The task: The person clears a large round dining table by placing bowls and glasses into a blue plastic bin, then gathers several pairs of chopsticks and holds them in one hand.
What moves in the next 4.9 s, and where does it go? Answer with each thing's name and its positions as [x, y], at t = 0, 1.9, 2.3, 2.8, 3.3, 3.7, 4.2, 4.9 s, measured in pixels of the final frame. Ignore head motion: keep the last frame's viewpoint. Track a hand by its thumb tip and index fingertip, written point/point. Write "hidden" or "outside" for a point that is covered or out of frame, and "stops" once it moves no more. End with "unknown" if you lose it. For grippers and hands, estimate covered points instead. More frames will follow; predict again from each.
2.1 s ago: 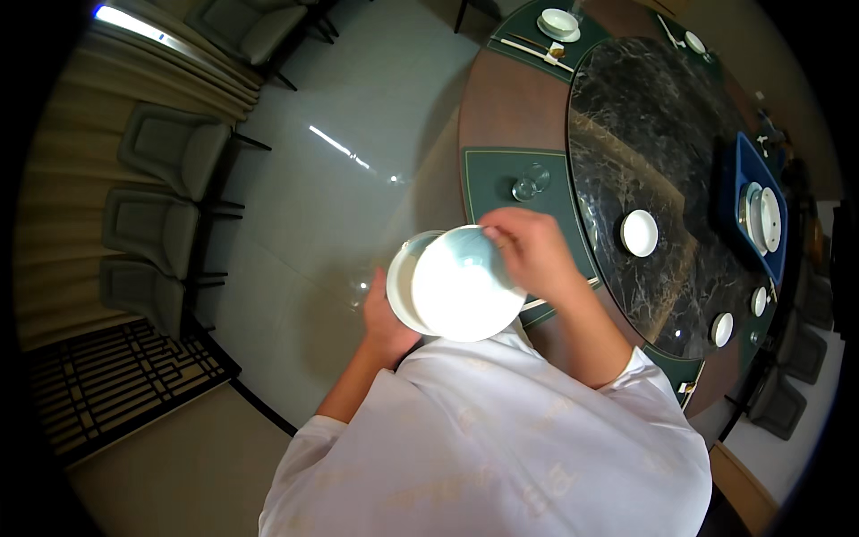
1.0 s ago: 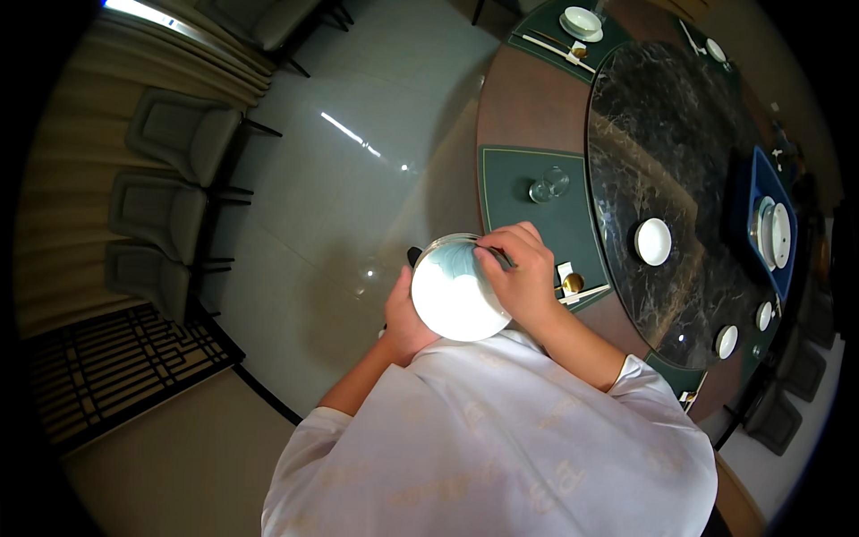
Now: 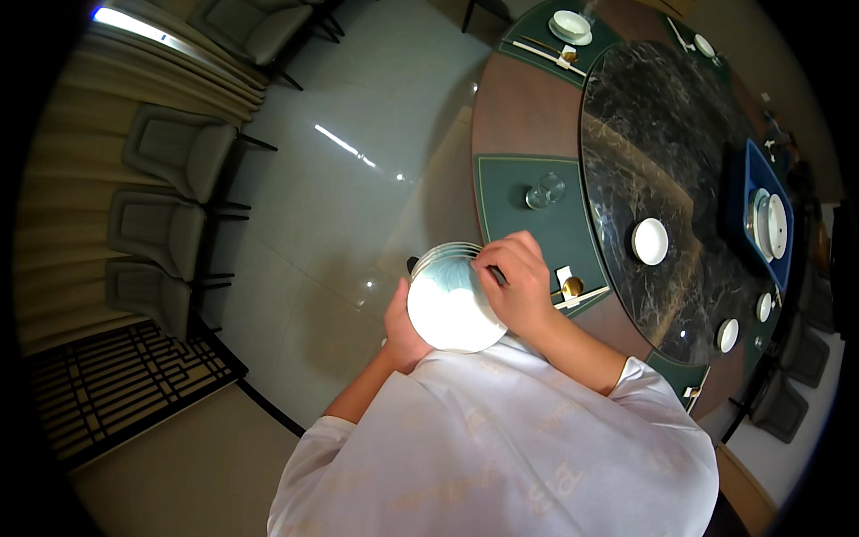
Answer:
stack of white and teal plates: [458, 293] [359, 172] [355, 112] [395, 28] outside outside outside outside
white and teal plate: [458, 302] [358, 176] [353, 114] [394, 28] outside outside outside outside
left hand: [402, 276]/[447, 267] [323, 139]/[358, 132] [323, 88]/[359, 83] [372, 3]/[394, 8] outside outside outside outside
right hand: [484, 265]/[484, 262] [387, 152]/[392, 127] [375, 98]/[377, 73] [416, 23]/[414, 9] outside outside outside [560, 40]/[550, 43]

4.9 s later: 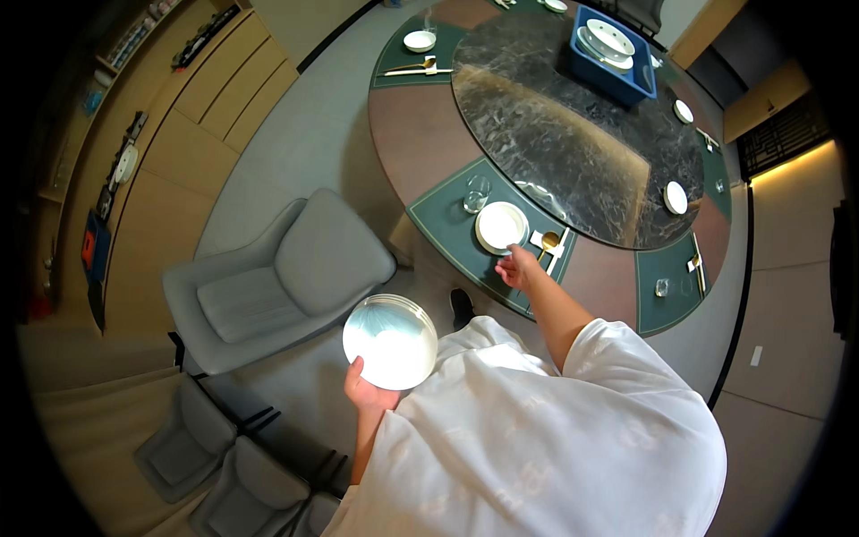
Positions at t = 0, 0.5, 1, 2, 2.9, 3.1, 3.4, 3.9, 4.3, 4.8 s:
stack of white and teal plates: [391, 341] [414, 294] [422, 275] [426, 270] [424, 271] [423, 270] [426, 267] [436, 266] [442, 266] [449, 265]
white and teal plate: [389, 345] [411, 298] [420, 279] [424, 274] [424, 275] [418, 273] [409, 273] hidden hidden hidden
white and teal plate: [501, 232] [501, 232] [501, 232] [499, 236] [498, 243] [482, 255] [464, 258] [442, 264] [445, 264] [452, 266]
small white bowl: [502, 224] [524, 199] [562, 177] stops
left hand: [357, 356]/[374, 327] [378, 306]/[393, 282] [389, 283]/[404, 263] [388, 277]/[405, 260] [393, 278]/[410, 261] [395, 270]/[416, 254] [379, 265]/[419, 246] [383, 275]/[415, 250] unknown
right hand: [506, 247]/[502, 257] [528, 223]/[522, 227] [563, 200]/[556, 202] [513, 252]/[513, 258] [498, 214]/[499, 210] [482, 222]/[485, 224] [467, 227]/[477, 228] [454, 238]/[467, 218] stops

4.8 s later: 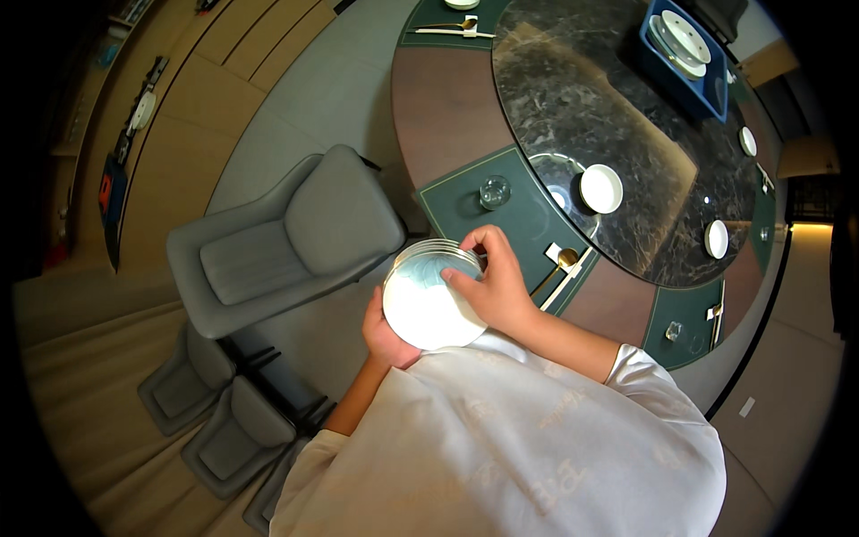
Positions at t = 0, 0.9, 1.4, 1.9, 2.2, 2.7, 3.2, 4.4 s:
stack of white and teal plates: [435, 291] [445, 283] [506, 270] [526, 256] [526, 257] [512, 334] [545, 304] [528, 319]
white and teal plate: [435, 299] [437, 291] [499, 278] [524, 262] [527, 263] [512, 336] [546, 308] [528, 322]
dark marble turntable: [627, 130] [627, 130] [627, 130] [627, 130] [627, 130] [642, 126] [642, 121] hidden
left hand: [377, 287]/[414, 267] [378, 271]/[419, 255] [459, 231]/[499, 239] [509, 199]/[538, 215] [523, 180]/[540, 208] [498, 122]/[510, 97] [502, 144]/[514, 120] unknown
right hand: [448, 273]/[466, 249] [475, 295]/[492, 262] [522, 294]/[537, 277] [527, 273]/[548, 265] [527, 271]/[547, 265] [505, 343]/[521, 347] [541, 316]/[556, 315] [522, 331]/[538, 327]

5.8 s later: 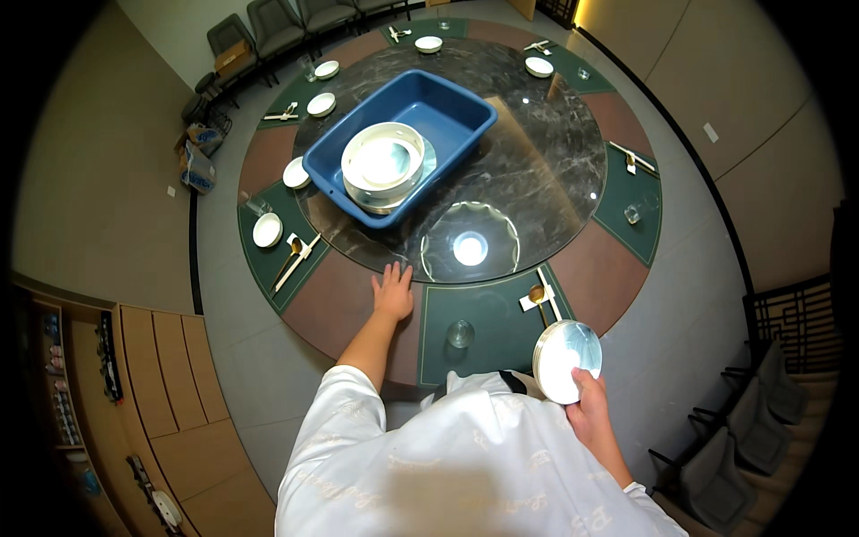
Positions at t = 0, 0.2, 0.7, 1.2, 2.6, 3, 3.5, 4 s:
stack of white and teal plates: [566, 361] [566, 360] [566, 361] [566, 359] [485, 179] [473, 176] stops
white and teal plate: [570, 362] [570, 362] [569, 363] [568, 360] [485, 177] [473, 174] stops
left hand: [409, 294]/[409, 268] [412, 296]/[412, 269] [414, 298]/[419, 270] [423, 302]/[434, 276] [458, 177]/[457, 181] [448, 169]/[441, 174] [452, 169]/[441, 174] [455, 173]/[448, 175]
right hand: [575, 372]/[578, 353] [574, 372]/[577, 355] [574, 371]/[577, 354] [574, 367]/[577, 352] [495, 183]/[503, 179] [482, 179]/[490, 187] [486, 181]/[493, 186] [490, 188]/[498, 185]

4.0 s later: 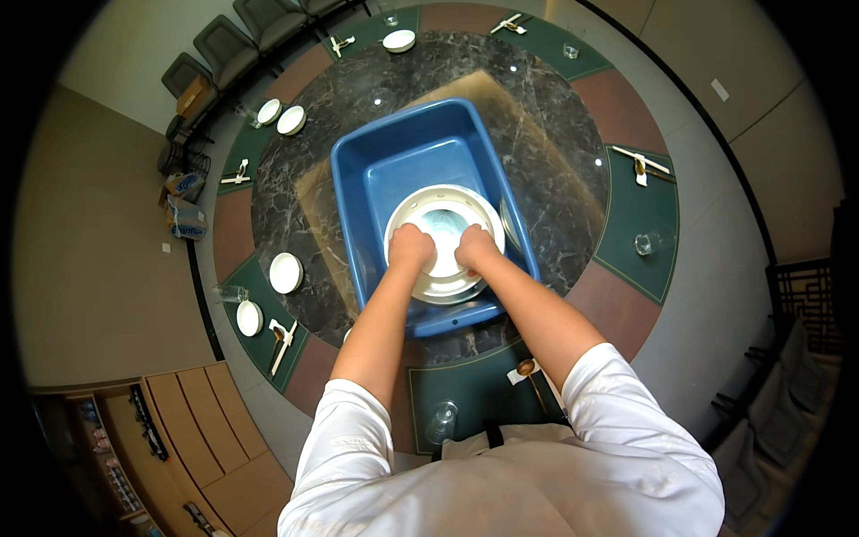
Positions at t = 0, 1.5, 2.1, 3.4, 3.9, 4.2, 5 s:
clear drinking glass: [442, 422] [442, 422] [444, 419] [526, 401] [461, 277] [389, 180] [375, 168]
left hand: [420, 239]/[415, 238] [410, 419]/[410, 410] [456, 423]/[437, 398] [447, 371]/[437, 344] [464, 384]/[457, 351] [470, 381]/[469, 351] [477, 382]/[479, 352]
right hand: [463, 254]/[474, 242] [550, 386]/[561, 374] [451, 433]/[439, 401] [531, 408]/[548, 386] [472, 272]/[492, 226] [392, 183]/[404, 147] [376, 173]/[371, 142]

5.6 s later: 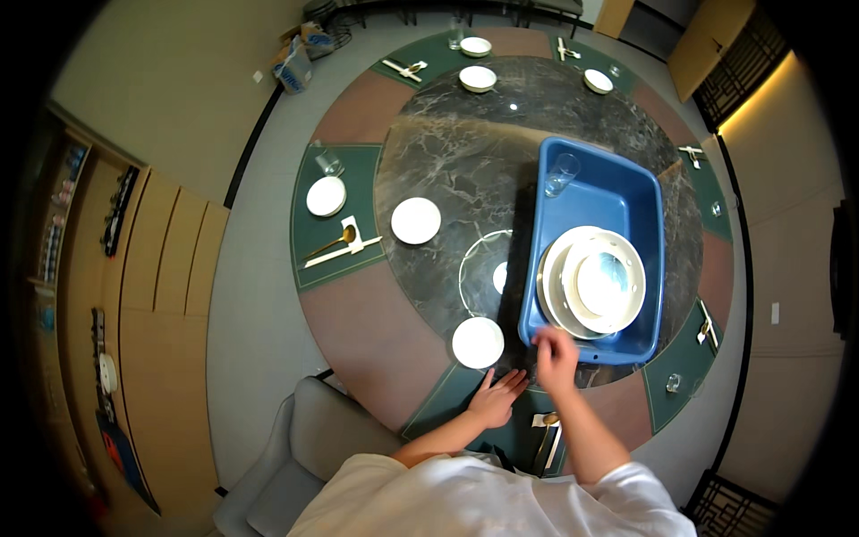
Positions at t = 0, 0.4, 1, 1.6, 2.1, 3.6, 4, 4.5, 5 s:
left hand: [507, 409]/[525, 381] [476, 413]/[496, 390] [394, 390]/[389, 360] [395, 389]/[392, 357] [396, 392]/[393, 360] [410, 398]/[414, 391] [366, 397]/[377, 396] [356, 382]/[364, 384] [353, 370]/[358, 372]
right hand: [546, 336]/[545, 329] [510, 405]/[520, 376] [502, 414]/[516, 377] [497, 413]/[515, 387] [483, 441]/[496, 415] [482, 450]/[491, 434] [422, 435]/[459, 431] [407, 417]/[429, 417] [410, 421]/[427, 418]

